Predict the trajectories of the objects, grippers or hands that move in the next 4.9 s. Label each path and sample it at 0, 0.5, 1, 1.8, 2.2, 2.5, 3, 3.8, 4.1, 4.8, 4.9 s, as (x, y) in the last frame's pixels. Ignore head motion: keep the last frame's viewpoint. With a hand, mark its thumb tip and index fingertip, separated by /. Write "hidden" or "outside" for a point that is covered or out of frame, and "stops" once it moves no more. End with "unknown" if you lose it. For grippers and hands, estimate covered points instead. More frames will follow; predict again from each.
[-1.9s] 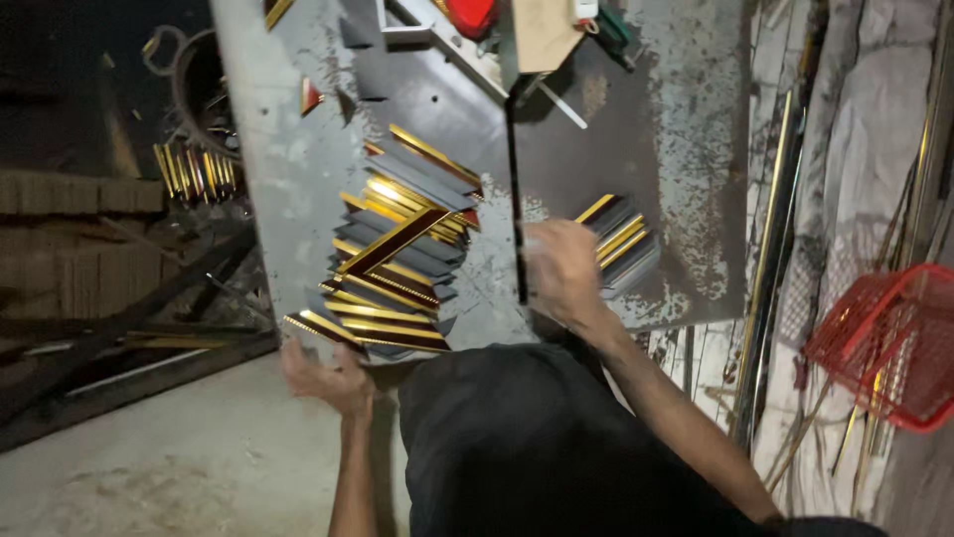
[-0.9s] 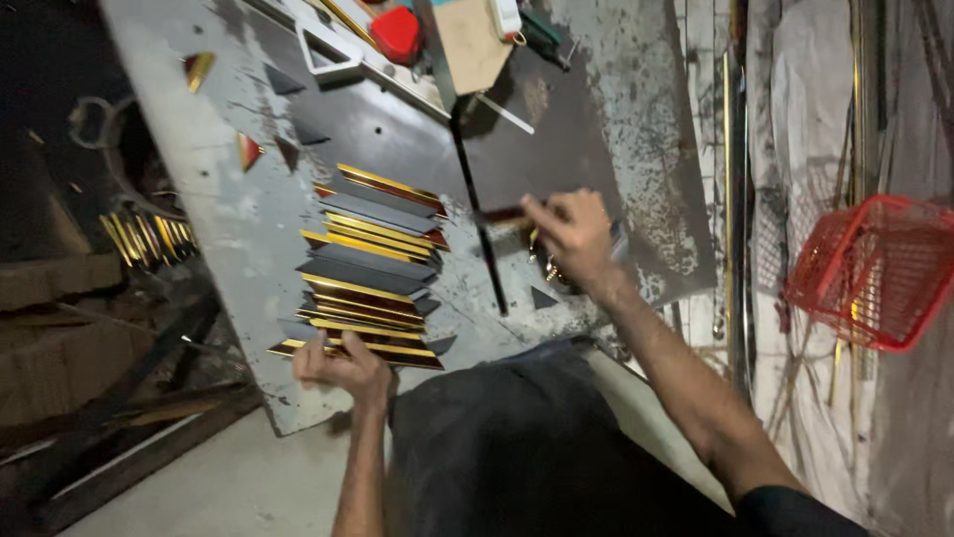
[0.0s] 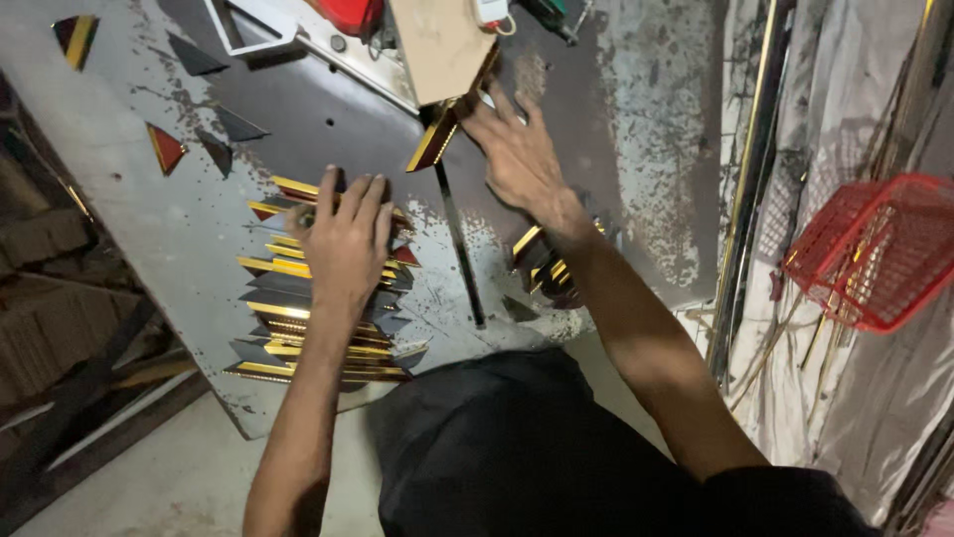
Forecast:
gold and maroon frame strip: (449, 116) (456, 118) (472, 159) (530, 131) (543, 200) (542, 230) (540, 274) stops
gold and maroon frame strip: (313, 192) (320, 188) (331, 228) (359, 149) (385, 177) (488, 200) (476, 154) (529, 167) (528, 259) stops
gold and maroon frame strip: (354, 210) (354, 210) (354, 210) (354, 210) (354, 210) (354, 210) (354, 210) (371, 189) (371, 228) (476, 213) (481, 206)
left hand: (389, 202)/(378, 175) (392, 188)/(387, 175) (421, 224)/(417, 210) (330, 136)/(305, 99) (367, 183)/(370, 164) (459, 250)/(451, 227) (430, 219)/(426, 197) (342, 184)/(343, 169) (371, 259)/(364, 230) (437, 254)/(441, 224) (440, 255)/(443, 229)
right hand: (494, 141)/(461, 113) (508, 131)/(457, 101) (520, 174)/(484, 147) (556, 157)/(521, 115) (549, 201)/(543, 161) (508, 195)/(502, 178) (507, 168)/(497, 126) (549, 184)/(532, 144) (571, 221)/(563, 190) (504, 171)/(519, 141) (496, 180)/(511, 147)

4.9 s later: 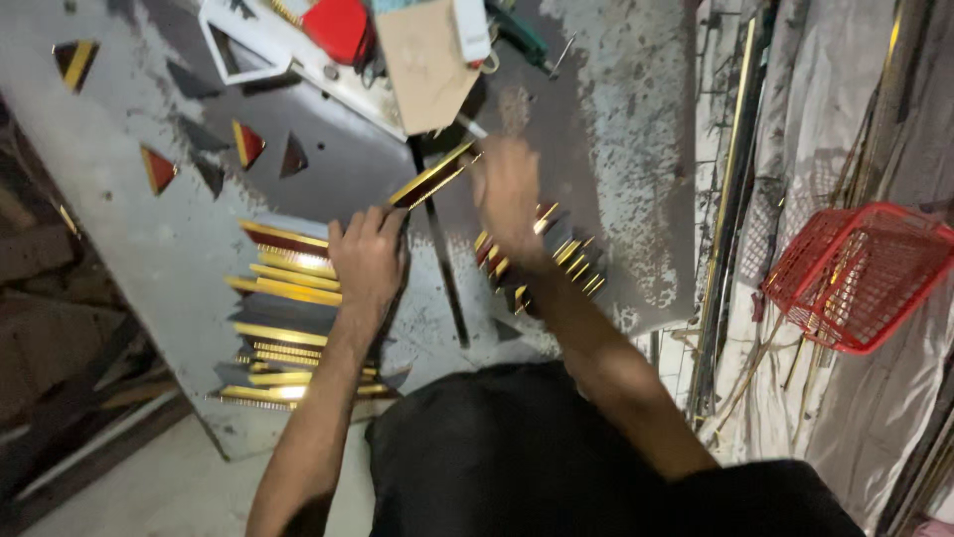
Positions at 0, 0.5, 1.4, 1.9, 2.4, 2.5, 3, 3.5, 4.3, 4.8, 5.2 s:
gold and maroon frame strip: (435, 176) (435, 156) (460, 153) (469, 278) (469, 278) (469, 278) (469, 278) (469, 278) hidden hidden hidden
gold and maroon frame strip: (295, 227) (295, 227) (331, 205) (364, 242) (438, 219) (438, 216) (431, 181) (458, 153) (474, 246) stops
gold and maroon frame strip: (291, 242) (291, 242) (291, 242) (291, 242) (291, 242) (291, 242) (291, 242) (314, 225) (355, 314) (435, 204) (434, 174)
left hand: (400, 234)/(403, 207) (393, 212)/(394, 201) (304, 174)/(291, 156) (338, 248)/(345, 224) (398, 260)/(395, 240) (395, 255)/(391, 236) (391, 227)/(389, 214) (299, 166)/(286, 145) (370, 260)/(380, 233) (398, 242)/(390, 226) (389, 223)/(384, 212)
right hand: (458, 158)/(473, 124) (458, 146)/(464, 121) (494, 162)/(467, 120) (507, 243)/(506, 208) (447, 181)/(457, 153) (445, 204)/(447, 181) (478, 188)/(451, 158) (486, 161)/(456, 121) (457, 278)/(458, 237) (439, 194)/(444, 159) (470, 190)/(457, 155)

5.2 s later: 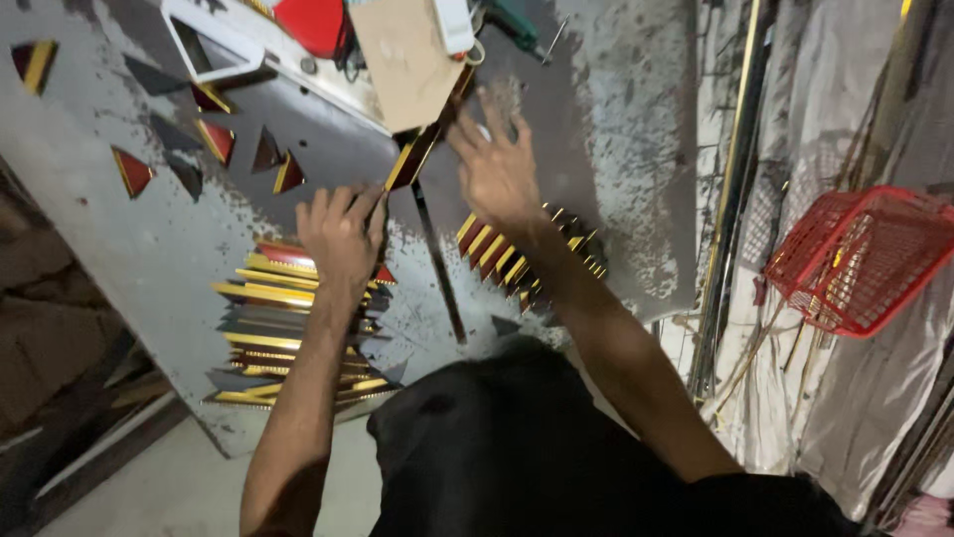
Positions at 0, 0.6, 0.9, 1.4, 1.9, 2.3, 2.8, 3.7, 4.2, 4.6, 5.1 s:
gold and maroon frame strip: (426, 140) (471, 141) (472, 177) hidden hidden hidden (473, 197) stops
gold and maroon frame strip: (286, 254) (326, 199) (331, 218) (418, 195) (420, 140) (419, 136) (421, 127) (471, 171) (483, 185) stops
gold and maroon frame strip: hidden hidden hidden (278, 255) (278, 255) (278, 255) (278, 255) (325, 239) (337, 243) (417, 229) (428, 165)
left hand: (381, 200)/(376, 188) (298, 197)/(297, 171) (296, 210)/(306, 184) (405, 229)/(391, 199) (389, 209)/(373, 208) (384, 199)/(383, 180) (375, 185)/(371, 179) (295, 209)/(294, 208) (311, 246)/(312, 224) (388, 217)/(389, 212) (379, 229)/(371, 214)
right hand: (466, 167)/(452, 129) (488, 160)/(474, 125) (487, 189)/(477, 157) (442, 166)/(441, 147) (423, 181)/(438, 130) (440, 164)/(435, 123) (465, 140)/(441, 105) (499, 196)/(494, 155) (470, 216)/(464, 203) (423, 250)/(406, 233) (426, 166)/(439, 121)

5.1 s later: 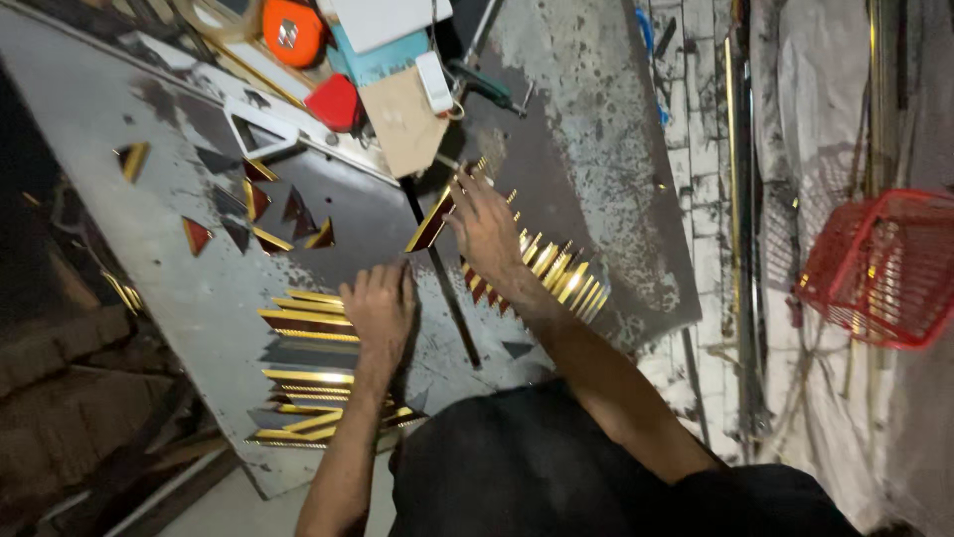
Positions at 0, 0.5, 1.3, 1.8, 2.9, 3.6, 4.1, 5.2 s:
gold and maroon frame strip: (443, 210) (432, 186) (471, 165) (481, 218) (481, 218) hidden hidden hidden
gold and maroon frame strip: (310, 297) (310, 297) (362, 256) (361, 287) (371, 299) (361, 280) stops
left hand: (407, 272)/(400, 261) (403, 245)/(393, 228) (325, 265)/(343, 239) (362, 307)/(361, 298) (352, 298)/(354, 278) (544, 284)/(493, 250) (562, 298)/(528, 259) (353, 255)/(333, 219)
right hand: (442, 212)/(449, 175) (458, 189)/(443, 174) (497, 183)/(473, 158) (526, 249)/(513, 225) (603, 256)/(599, 236) (538, 294)/(594, 301) (564, 302)/(610, 309) (635, 303)/(640, 292)

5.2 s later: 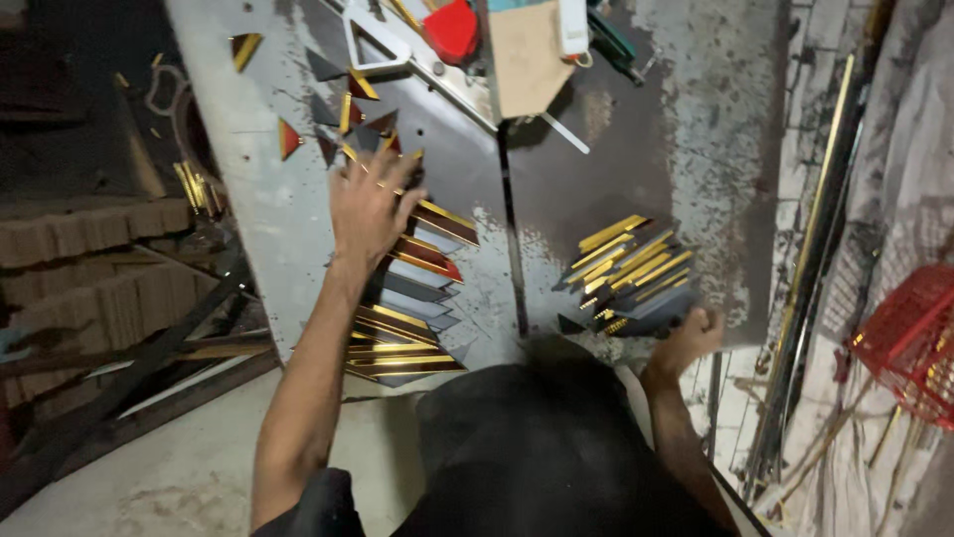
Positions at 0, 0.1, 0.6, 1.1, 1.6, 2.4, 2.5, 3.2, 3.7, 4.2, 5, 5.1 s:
gold and maroon frame strip: (440, 219) (440, 219) (440, 219) (440, 219) (440, 219) (436, 219) (431, 226) (531, 169) (527, 135) (523, 95) (600, 227) (646, 213)
gold and maroon frame strip: hidden hidden (393, 237) (393, 237) (393, 237) (393, 237) (393, 237) (393, 237) (393, 237) (393, 237) (434, 245) (454, 255)
left hand: (425, 191)/(416, 149) (416, 174)/(370, 107) (350, 109)/(316, 66) (210, 52)/(162, 27) (300, 70)/(283, 33) (402, 214)/(404, 192) (391, 217)/(397, 200) (498, 211)/(486, 203) (478, 190)/(473, 185) (462, 159)/(456, 155) (425, 260)/(424, 246) (458, 258)/(452, 242)
right hand: (698, 311)/(704, 302) (708, 315)/(717, 309) (744, 311)/(756, 308) (740, 327)/(752, 316) (746, 332)/(750, 323) (735, 316)/(729, 295) (731, 316)/(721, 295) (525, 219)/(538, 162) (550, 173)/(542, 134) (564, 119)/(540, 87) (609, 256)/(605, 228) (585, 264)/(590, 233)

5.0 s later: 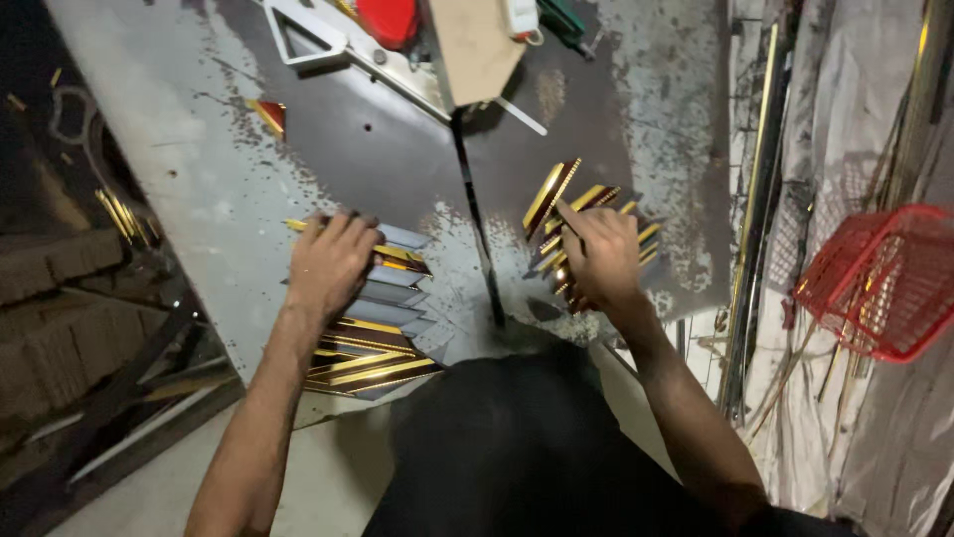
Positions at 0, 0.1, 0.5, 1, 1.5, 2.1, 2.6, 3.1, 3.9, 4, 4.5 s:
gold and maroon frame strip: (552, 197) (596, 176) (596, 176) (596, 176) (596, 176) (596, 176) (596, 176) (596, 176) (596, 176) (596, 176) hidden
gold and maroon frame strip: (380, 234) (402, 242) (484, 165) (479, 137) (487, 74) (548, 149) hidden hidden hidden hidden hidden
gold and maroon frame strip: hidden hidden (338, 231) (338, 231) (399, 212) (469, 190) (466, 182) (478, 181) (474, 140) (473, 140) (508, 122)
red and gold triangular offcut: hidden hidden hidden hidden (430, 81) (322, 126) stops
left hand: (374, 251)/(371, 236) (408, 245)/(400, 229) (446, 219)/(435, 193) (430, 196)/(430, 183) (395, 133)/(389, 129) (438, 195)/(437, 190) (440, 213)/(437, 191) (447, 213)/(440, 206) (442, 184)/(430, 179) (438, 188)/(432, 180) (364, 144)/(351, 114)
right hand: (564, 227)/(557, 198) (541, 238)/(542, 204) (513, 143)/(524, 111) (505, 167)/(496, 129) (517, 105)/(490, 63) (493, 226)/(488, 189) (481, 171)/(487, 133) (497, 187)/(496, 141) (513, 155)/(496, 114) (518, 154)/(496, 119) (533, 131)/(506, 85)

